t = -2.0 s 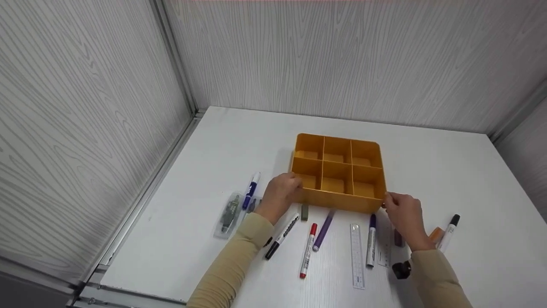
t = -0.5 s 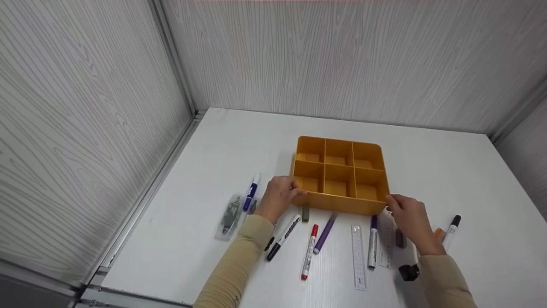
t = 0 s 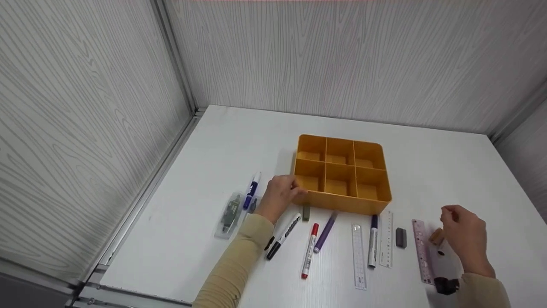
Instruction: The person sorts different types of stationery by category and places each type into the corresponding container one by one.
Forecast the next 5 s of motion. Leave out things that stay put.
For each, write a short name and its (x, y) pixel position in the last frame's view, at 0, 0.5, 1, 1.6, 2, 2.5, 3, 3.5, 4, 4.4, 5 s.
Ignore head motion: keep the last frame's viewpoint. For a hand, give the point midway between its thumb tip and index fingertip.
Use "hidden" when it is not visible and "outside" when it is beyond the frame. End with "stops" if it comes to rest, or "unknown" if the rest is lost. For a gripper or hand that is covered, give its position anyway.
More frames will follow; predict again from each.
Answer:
white marker with black cap: (442, 251) (442, 251) (450, 236) (443, 214) (407, 192) (378, 188) (362, 187) (362, 189) stops
right hand: (437, 207) (444, 232) (447, 235) (439, 215) (407, 197) (377, 191) (359, 188) (350, 186) (357, 184) (386, 179) (433, 199)

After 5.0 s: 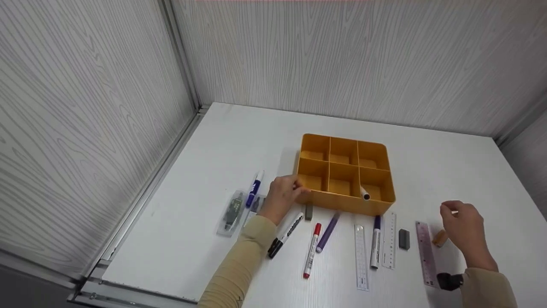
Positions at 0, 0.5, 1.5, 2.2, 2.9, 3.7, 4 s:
orange eraser: (440, 238) (444, 235) (444, 232) (431, 206) (374, 182) hidden hidden
right hand: (437, 201) (436, 224) (435, 226) (419, 200) (364, 181) (327, 179) unknown

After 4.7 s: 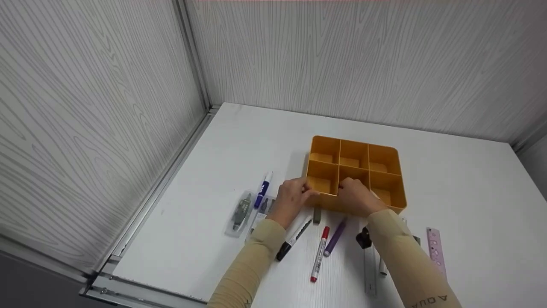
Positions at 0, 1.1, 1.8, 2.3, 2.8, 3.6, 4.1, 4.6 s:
pink patterned ruler: (436, 253) (436, 253) (436, 253) (436, 253) (438, 260) (435, 255) (437, 237) (422, 216)
right hand: (335, 188) (366, 180) (426, 206) (435, 236) (430, 256) (434, 254) (433, 235) (416, 212)

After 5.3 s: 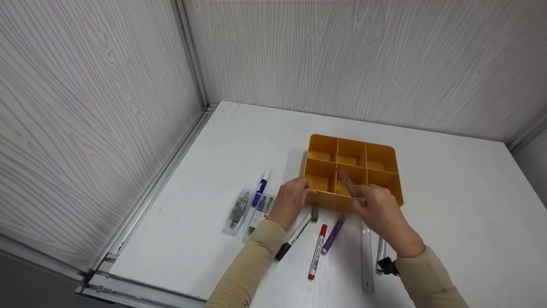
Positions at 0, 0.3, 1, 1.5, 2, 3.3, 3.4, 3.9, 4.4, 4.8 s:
pink patterned ruler: (350, 185) (329, 185) (318, 184) stops
right hand: (349, 193) (329, 194) (311, 188) (309, 191) (313, 190) (333, 184) (340, 182) (392, 184) (411, 210) (401, 232)

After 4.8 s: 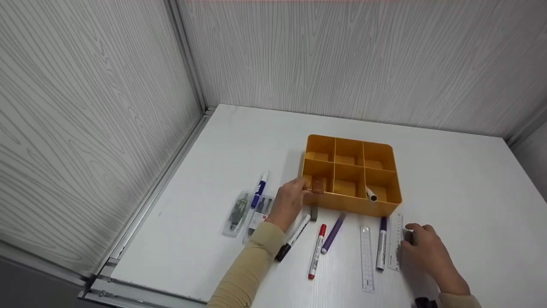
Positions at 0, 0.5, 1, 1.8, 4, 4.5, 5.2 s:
dark gray eraser: (409, 238) (409, 237) (412, 231) (388, 194) hidden (347, 192) (347, 192)
right hand: (400, 230) (401, 231) (404, 224) (375, 191) (339, 191) (346, 179) (373, 204)

